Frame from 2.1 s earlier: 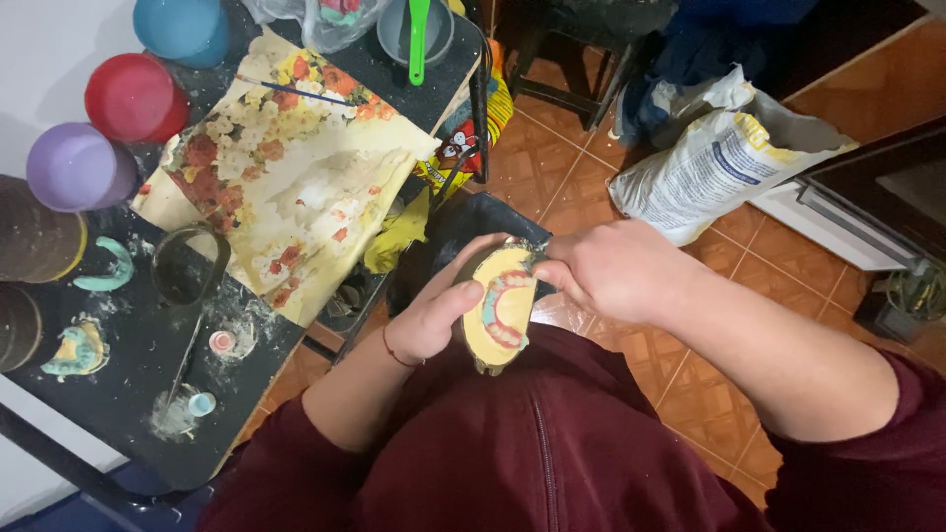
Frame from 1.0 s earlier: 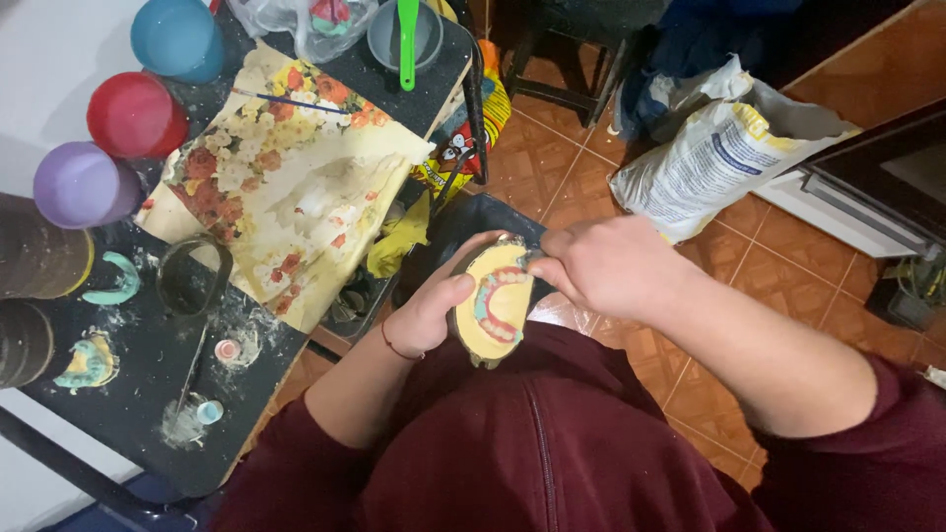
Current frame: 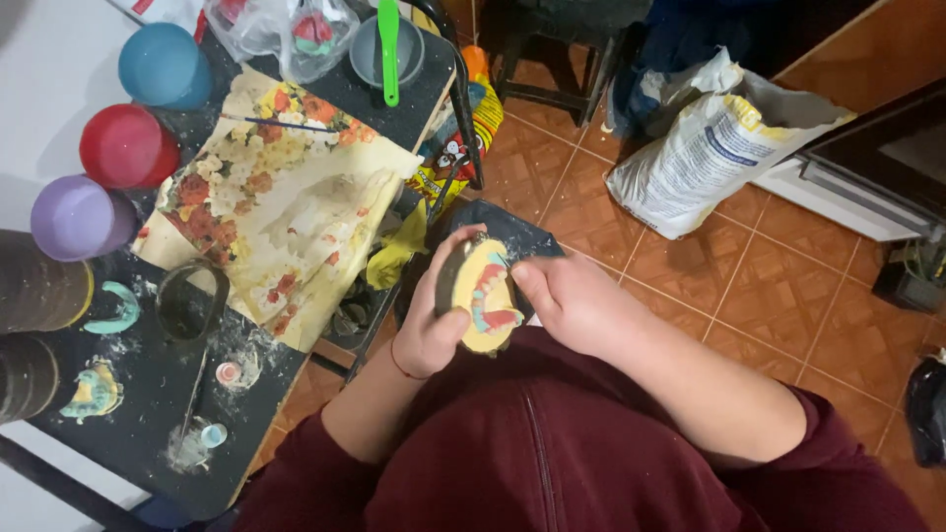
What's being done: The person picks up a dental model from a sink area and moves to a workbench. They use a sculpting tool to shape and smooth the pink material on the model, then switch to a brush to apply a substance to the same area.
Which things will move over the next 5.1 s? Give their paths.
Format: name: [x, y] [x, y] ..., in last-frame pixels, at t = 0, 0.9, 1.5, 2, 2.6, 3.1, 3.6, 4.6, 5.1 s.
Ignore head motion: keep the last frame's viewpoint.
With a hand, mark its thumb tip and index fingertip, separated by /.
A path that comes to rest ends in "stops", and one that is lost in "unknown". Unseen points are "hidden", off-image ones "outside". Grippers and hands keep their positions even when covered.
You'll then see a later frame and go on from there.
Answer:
metal flask with yellow plaster dental model: [482, 294] [484, 293] [480, 292] [481, 275] [481, 283] [474, 283] [474, 289] [477, 278] [455, 261]
yellow and black utility knife: [513, 265] [513, 261] [540, 221] [558, 217] [551, 232] [543, 238] [536, 247] [546, 229] [542, 239]
left hand: [469, 312]/[477, 229] [470, 306]/[480, 231] [454, 292]/[488, 226] [439, 244]/[501, 231] [436, 245]/[501, 231] [421, 257]/[487, 221] [422, 248]/[500, 244] [429, 252]/[482, 220] [395, 221]/[480, 207]
right hand: [515, 271]/[524, 293] [516, 264]/[525, 283] [512, 239]/[527, 218] [541, 230]/[554, 194] [522, 244]/[521, 238] [548, 250]/[547, 247] [538, 265]/[544, 253] [539, 249]/[564, 232] [543, 245]/[565, 243]

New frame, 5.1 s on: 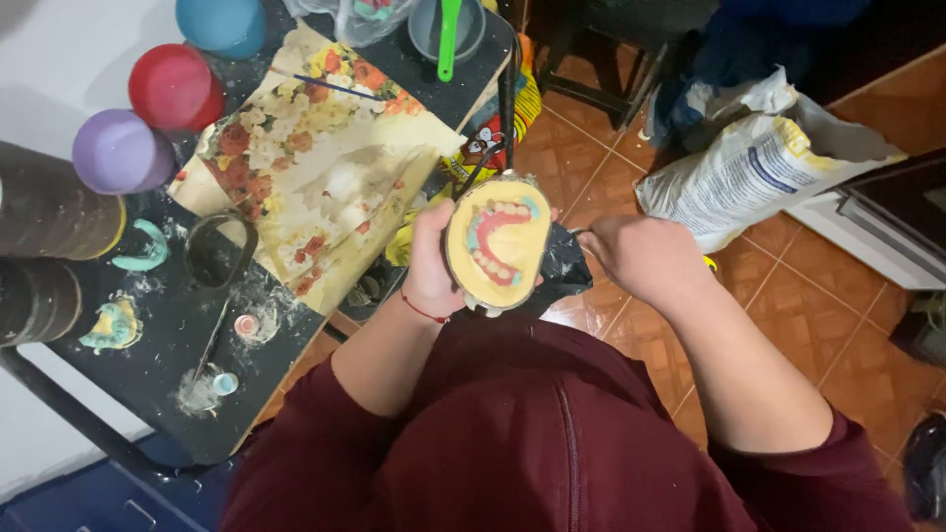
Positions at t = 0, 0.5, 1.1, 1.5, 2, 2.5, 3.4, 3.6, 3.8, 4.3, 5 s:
metal flask with yellow plaster dental model: [498, 242] [500, 234] [496, 209] [498, 204] [492, 217] [501, 227] [490, 247] [491, 252] [487, 251] [491, 248] [483, 253]
yellow and black utility knife: [582, 233] [593, 228] [617, 221] [610, 221] [563, 252] [565, 261] [548, 275] [545, 279] [544, 278] [549, 269] [536, 276]
left hand: [445, 193]/[531, 192] [450, 225]/[498, 153] [477, 228]/[476, 141] [455, 213]/[483, 140] [425, 214]/[491, 149] [440, 216]/[503, 162] [439, 240]/[492, 210] [442, 242]/[494, 213] [440, 239]/[491, 213] [460, 252]/[493, 218] [435, 252]/[486, 215]
right hand: [583, 240]/[605, 241] [591, 246]/[590, 225] [608, 243]/[612, 213] [615, 231]/[608, 232] [574, 264]/[581, 266] [570, 270]/[583, 267] [555, 286]/[566, 292] [553, 289]/[564, 295] [552, 288]/[561, 298] [551, 279]/[563, 296] [540, 281]/[550, 297]

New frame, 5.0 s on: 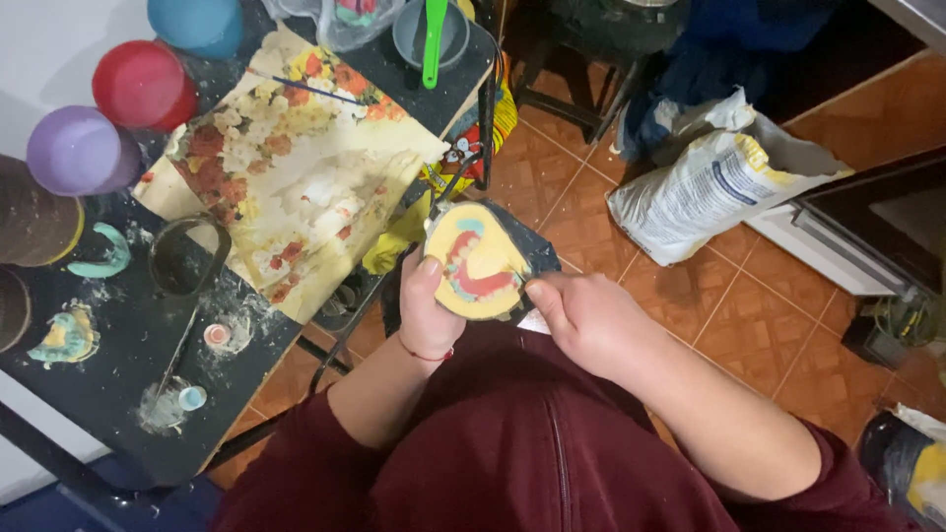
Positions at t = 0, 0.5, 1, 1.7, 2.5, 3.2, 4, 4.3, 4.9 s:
metal flask with yellow plaster dental model: [475, 260] [469, 270] [478, 271] [487, 273] [492, 271] [500, 258] [517, 253] [514, 257] [502, 251]
yellow and black utility knife: [526, 282] [531, 302] [536, 300] [535, 288] [543, 287] [584, 239] [601, 238] [595, 232] [553, 250]
left hand: [428, 259]/[477, 222] [417, 267]/[478, 213] [429, 267]/[487, 229] [457, 275]/[487, 239] [458, 263]/[497, 235] [452, 247]/[499, 214] [453, 261]/[506, 197] [438, 251]/[504, 204] [447, 245]/[502, 208]
right hand: [531, 287]/[540, 304] [544, 312]/[563, 312] [544, 308]/[568, 318] [540, 292]/[546, 302] [547, 297]/[567, 306] [551, 246]/[576, 228] [583, 229]/[554, 248] [573, 230]/[550, 237] [560, 261]/[568, 265]

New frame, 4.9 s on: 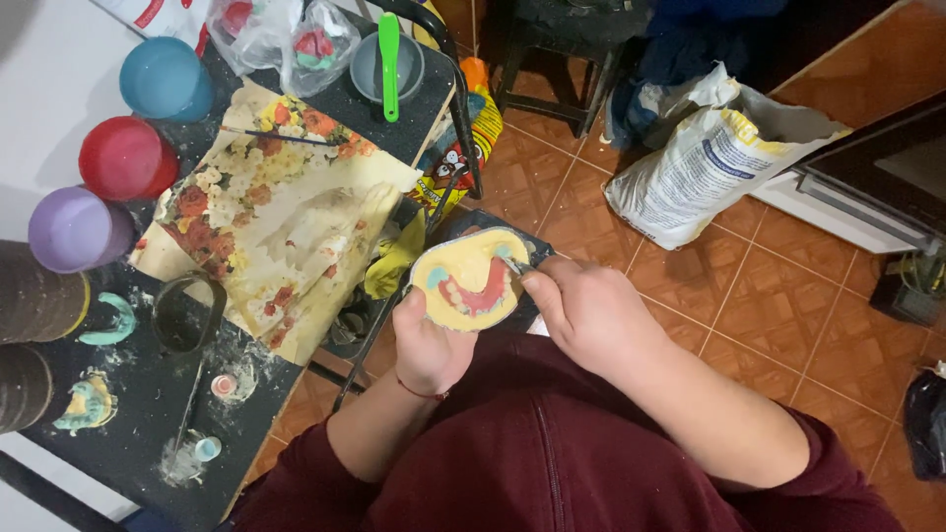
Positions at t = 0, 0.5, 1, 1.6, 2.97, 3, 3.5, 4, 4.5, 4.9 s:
metal flask with yellow plaster dental model: [470, 279] [469, 288] [470, 288] [468, 287] [459, 298] stops
left hand: [411, 284]/[468, 234] [423, 295]/[477, 242] [442, 314]/[467, 240] [432, 299]/[474, 244] [412, 310]/[469, 247] [414, 310]/[470, 247] [418, 308]/[473, 247] [437, 323]/[474, 253] [437, 320]/[474, 256] [436, 314]/[472, 256]
right hand: [528, 281]/[540, 282] [530, 284]/[544, 287] [526, 277]/[542, 286] [520, 276]/[532, 288] [522, 294]/[535, 297] [523, 294]/[535, 297] [525, 301]/[546, 299] [526, 295]/[548, 293] [523, 291]/[549, 299] [520, 290]/[536, 295]

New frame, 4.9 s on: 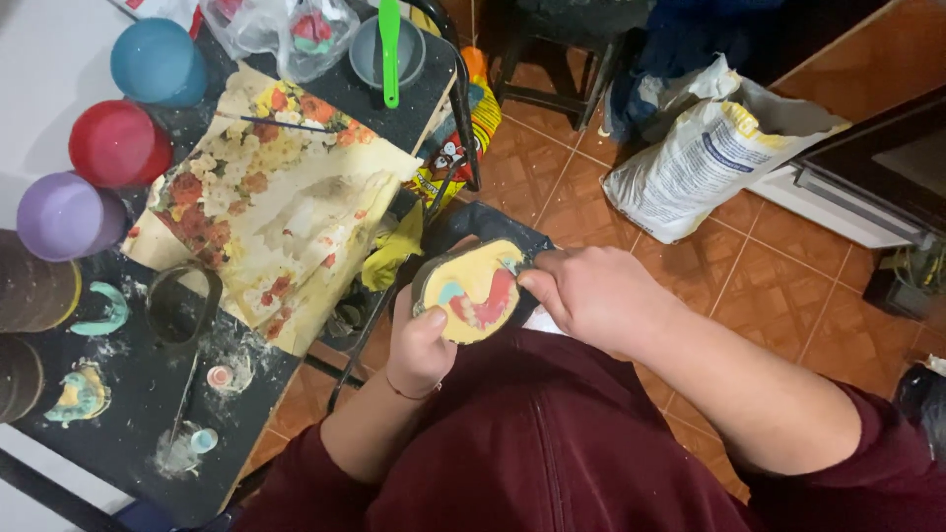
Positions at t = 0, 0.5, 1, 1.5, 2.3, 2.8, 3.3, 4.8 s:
yellow and black utility knife: [523, 269] [518, 260] [518, 258] [535, 262] [524, 271] [548, 223] [553, 222] [587, 239]
left hand: [440, 305]/[476, 247] [458, 313]/[471, 238] [448, 310]/[477, 243] [415, 290]/[475, 240] [440, 309]/[484, 256] [436, 294]/[491, 249] [407, 272]/[471, 228] [402, 242]/[512, 252]
right hand: [525, 281]/[541, 287] [523, 272]/[538, 284] [524, 266]/[543, 281] [541, 261]/[557, 275] [526, 279]/[548, 289] [508, 254]/[541, 208] [514, 239]/[541, 194] [574, 255]/[573, 222]

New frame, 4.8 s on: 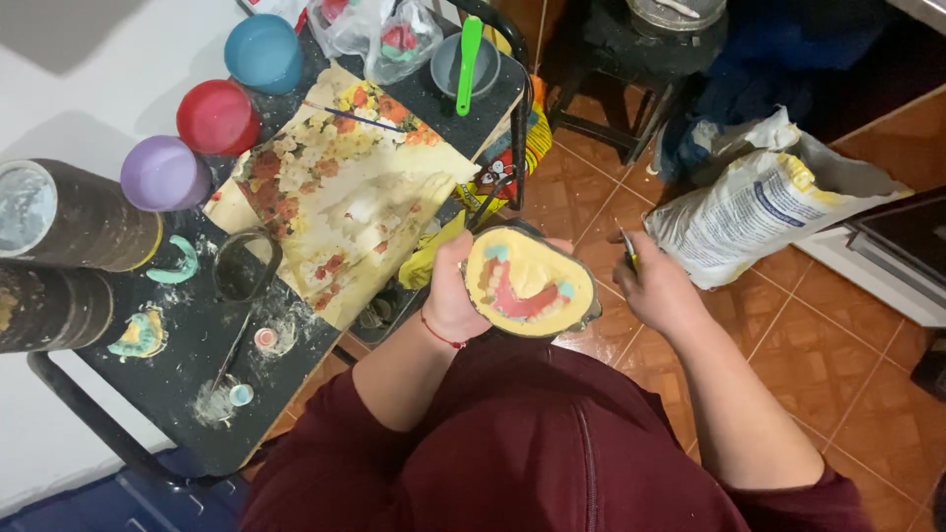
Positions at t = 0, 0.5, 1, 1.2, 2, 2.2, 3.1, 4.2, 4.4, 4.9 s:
metal flask with yellow plaster dental model: [528, 281] [542, 263] [540, 232] [517, 231] [248, 312] [75, 425] outside outside outside outside
yellow and black utility knife: [631, 254] [635, 250] [660, 245] [664, 263] [444, 226] [351, 193] [340, 273] hidden hidden hidden
left hand: [464, 224]/[562, 249] [477, 250]/[556, 213] [480, 243]/[538, 189] [452, 231]/[519, 196] [174, 363]/[244, 285] [2, 512]/[73, 392] outside outside outside outside
right hand: [615, 269]/[619, 238] [623, 262]/[633, 244] [642, 247]/[661, 232] [633, 265]/[637, 262] [444, 241]/[454, 203] [372, 205]/[356, 174] [300, 358]/[289, 356] outside outside outside

